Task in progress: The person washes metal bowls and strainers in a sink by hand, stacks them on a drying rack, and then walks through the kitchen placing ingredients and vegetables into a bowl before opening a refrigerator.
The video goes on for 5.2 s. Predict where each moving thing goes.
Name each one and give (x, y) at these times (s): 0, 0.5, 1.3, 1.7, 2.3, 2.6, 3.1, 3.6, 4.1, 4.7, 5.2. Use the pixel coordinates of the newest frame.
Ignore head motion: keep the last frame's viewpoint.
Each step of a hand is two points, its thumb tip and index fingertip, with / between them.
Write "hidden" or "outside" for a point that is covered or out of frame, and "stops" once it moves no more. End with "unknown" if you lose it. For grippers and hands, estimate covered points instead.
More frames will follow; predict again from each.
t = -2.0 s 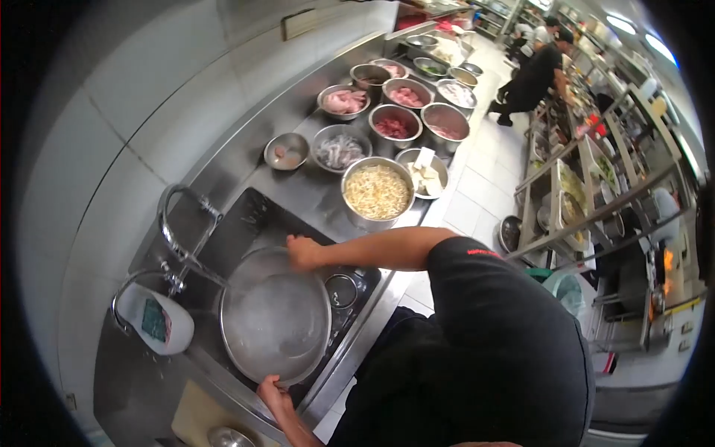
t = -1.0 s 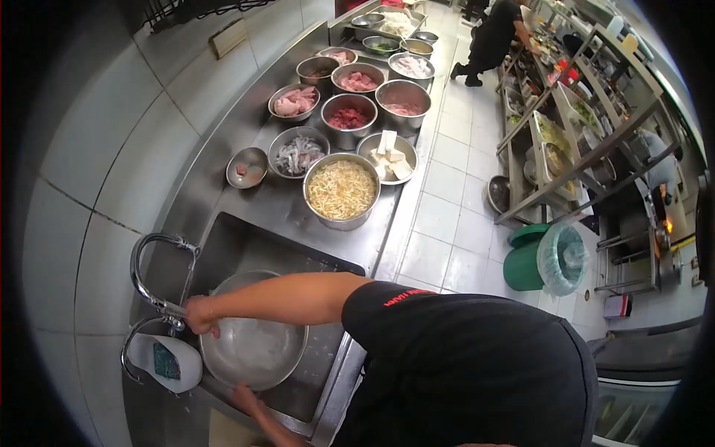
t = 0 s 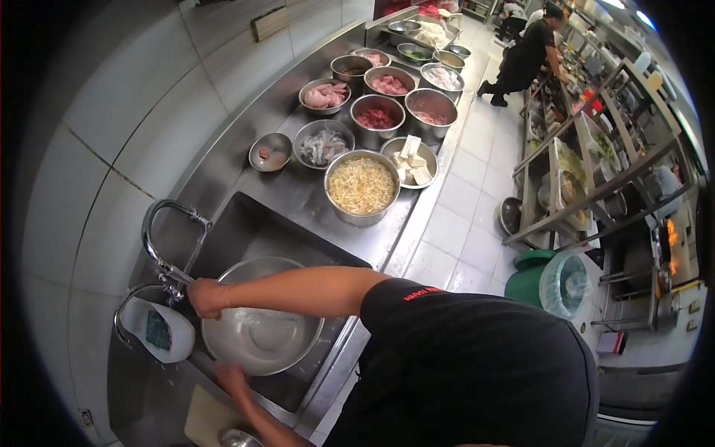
large steel mixing bowl: (263, 317) (263, 309) (275, 304) (250, 360) (220, 425) outside hidden hidden outside outside outside
curved chrome faucet spout: (147, 235) (148, 232) (149, 234) (164, 219) (160, 226) stops
left hand: (234, 362)/(223, 356) (220, 306)/(215, 303) (233, 312)/(224, 309) (240, 376)/(232, 369) outside outside unknown
right hand: (212, 313)/(208, 303) (214, 288)/(211, 279) (218, 310)/(217, 305) (215, 243)/(208, 235) (197, 224)/(203, 215) (227, 229)/(229, 220) (283, 336)/(281, 335) (211, 415)/(208, 411) outside outside outside

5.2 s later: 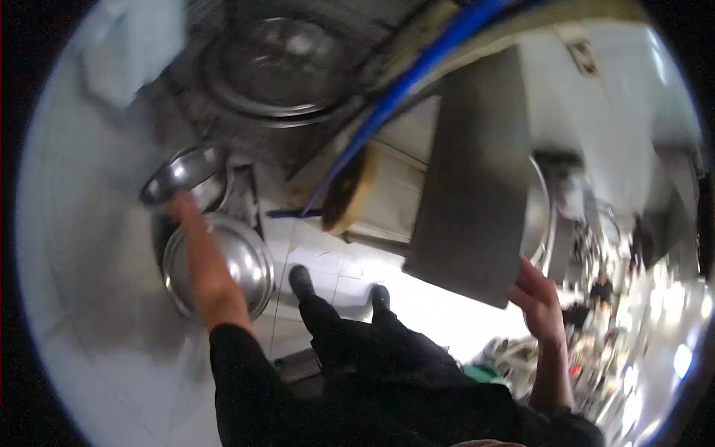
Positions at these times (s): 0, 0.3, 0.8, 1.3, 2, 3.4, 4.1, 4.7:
perforated steel colander: (536, 212) (536, 212) (536, 212) (521, 219) (601, 300) (168, 291) (307, 8) outside
left hand: (191, 207)/(181, 201) (187, 210)/(174, 193) (269, 278)/(270, 276) (489, 256)/(475, 253) (542, 388)/(539, 386) (197, 383)/(168, 362) (253, 28)/(223, 47) (209, 145)/(216, 154)
right hand: (508, 292)/(512, 259) (513, 287)/(515, 249) (542, 284)/(533, 274) (550, 285)/(546, 283) (593, 314)/(617, 294) (265, 119)/(275, 131) (366, 67)/(346, 82) (302, 170)/(298, 172)

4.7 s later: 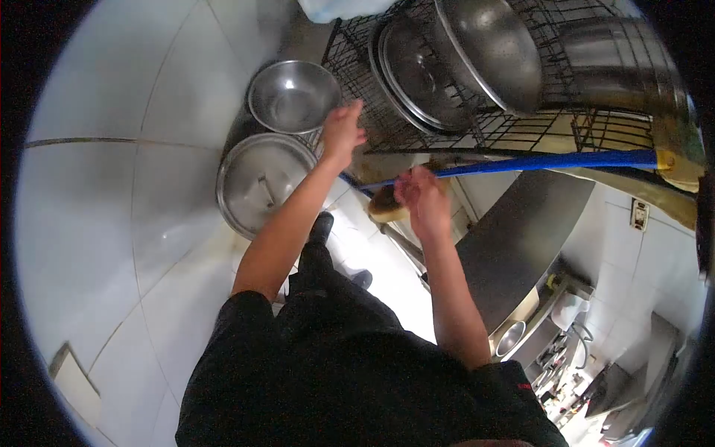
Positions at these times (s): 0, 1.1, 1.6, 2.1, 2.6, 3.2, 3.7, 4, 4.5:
large steel mixing bowl: (294, 97) (294, 97) (294, 97) (294, 97) (294, 97) (294, 97) (293, 97) (295, 85) (316, 121)
nested steel bowls: (422, 73) (406, 79) (409, 79) (411, 78) (388, 100) (308, 145) (356, 149) (352, 128) (357, 104)
wide dark steel basin: (382, 80) (375, 92) (363, 94) (364, 97) (389, 88) (417, 79) stops
left hand: (362, 99)/(354, 106) (397, 122)/(394, 117) (388, 127)/(385, 123) (387, 134)/(384, 128) (386, 137)/(376, 123) (270, 128)/(262, 131) (276, 114)/(270, 116) (280, 117)/(278, 116) (321, 130)/(321, 124)
right hand: (422, 166)/(415, 164) (424, 101)/(435, 97) (433, 124)/(437, 125) (429, 121)/(423, 122) (442, 175)/(435, 172) (364, 208)/(363, 208) (387, 203)/(374, 203) (376, 179)/(365, 178) (377, 152)/(367, 159)

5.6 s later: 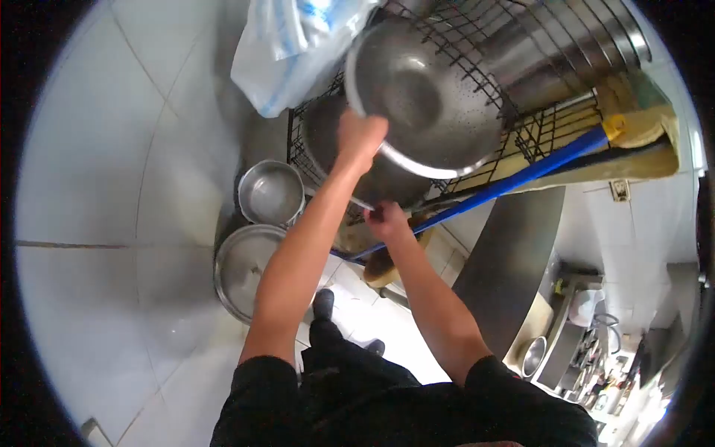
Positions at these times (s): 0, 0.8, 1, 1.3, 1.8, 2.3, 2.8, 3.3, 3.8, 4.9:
perforated steel colander: (425, 98) (345, 194) (362, 171) (383, 138) (383, 138) (383, 138) hidden hidden hidden hidden
wide dark steel basin: (363, 162) (392, 176) (349, 187) (361, 159) (361, 159) (361, 159) hidden hidden hidden hidden
medium steel bowl: (534, 355) (534, 355) (534, 355) (534, 355) (534, 355) (534, 355) (534, 355) (557, 355) (570, 391) (579, 355)
left hand: (380, 124)/(373, 118) (292, 203)/(293, 204) (325, 181)/(321, 183) (342, 171)/(332, 163) (339, 308)/(338, 308) (454, 372)/(449, 369) (527, 356)/(522, 341) (543, 345)/(544, 339) (561, 382)/(562, 376) (532, 339)/(525, 330)
right hand: (379, 197)/(373, 195) (368, 241)/(363, 239) (369, 226)/(364, 221) (379, 198)/(372, 194) (358, 333)/(359, 333) (455, 386)/(452, 385) (504, 401)/(502, 401) (511, 419)/(508, 418) (562, 397)/(558, 394) (576, 364)/(569, 360)

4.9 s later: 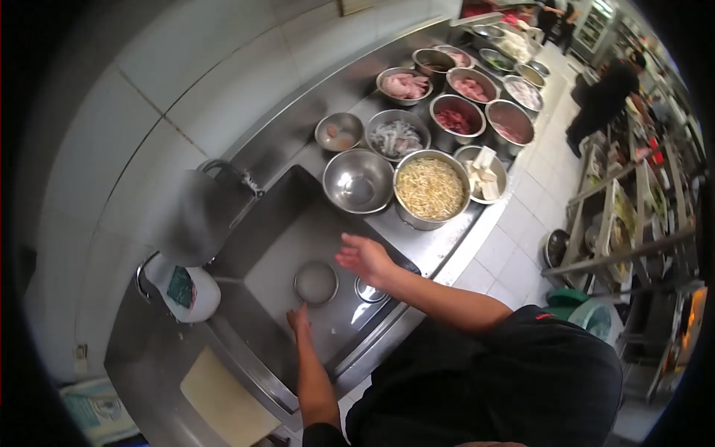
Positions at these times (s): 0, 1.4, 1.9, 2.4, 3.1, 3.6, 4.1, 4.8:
curved chrome faucet spout: (212, 167) (212, 167) (212, 167) (212, 167) (212, 167) (212, 167) (242, 152) hidden
small steel bowl: (316, 283) (313, 272) (291, 272) (258, 328) (221, 369) (307, 266) (248, 338) (226, 406)
left hand: (305, 302)/(292, 309) (292, 291)/(287, 284) (295, 275)/(295, 272) (251, 355)/(251, 353) (234, 394)/(233, 393) (291, 285)/(287, 283) (232, 367)/(225, 360) (237, 423)/(235, 425)
right hand: (346, 236)/(345, 240) (299, 258)/(294, 254) (336, 267)/(332, 262) (517, 131)/(515, 137) (520, 140)/(522, 142) (303, 242)/(301, 239) (260, 225)/(255, 208) (304, 266)/(309, 268)

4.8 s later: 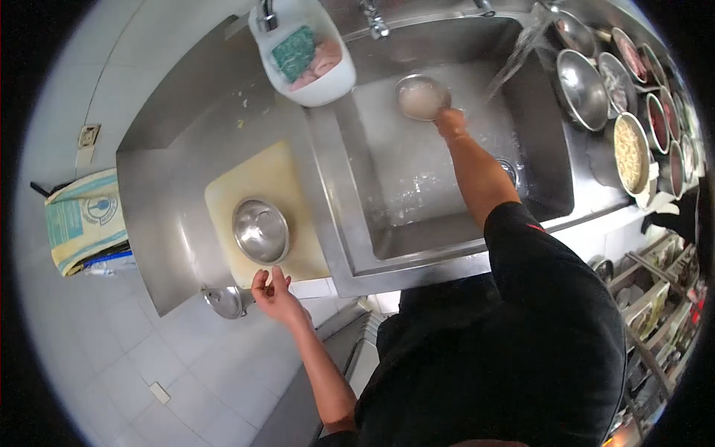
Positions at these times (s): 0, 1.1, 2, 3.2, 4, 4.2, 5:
small steel bowl: (260, 231) (260, 231) (260, 231) (260, 231) (259, 230) (268, 244) (493, 226)
small steel bowl: (422, 97) (446, 129) (460, 134) (349, 175) (471, 192) (501, 178) (575, 81)
left hand: (276, 265)/(269, 266) (426, 144)/(421, 140) (440, 128)/(435, 117) (341, 222)/(333, 219) (262, 256)/(268, 253) (265, 273)/(270, 269) (442, 262)/(442, 270)
right hand: (435, 112)/(438, 118) (460, 150)/(455, 131) (459, 97)/(460, 94) (443, 125)/(434, 123) (501, 200)/(504, 175) (531, 201)/(529, 182) (573, 106)/(570, 124)

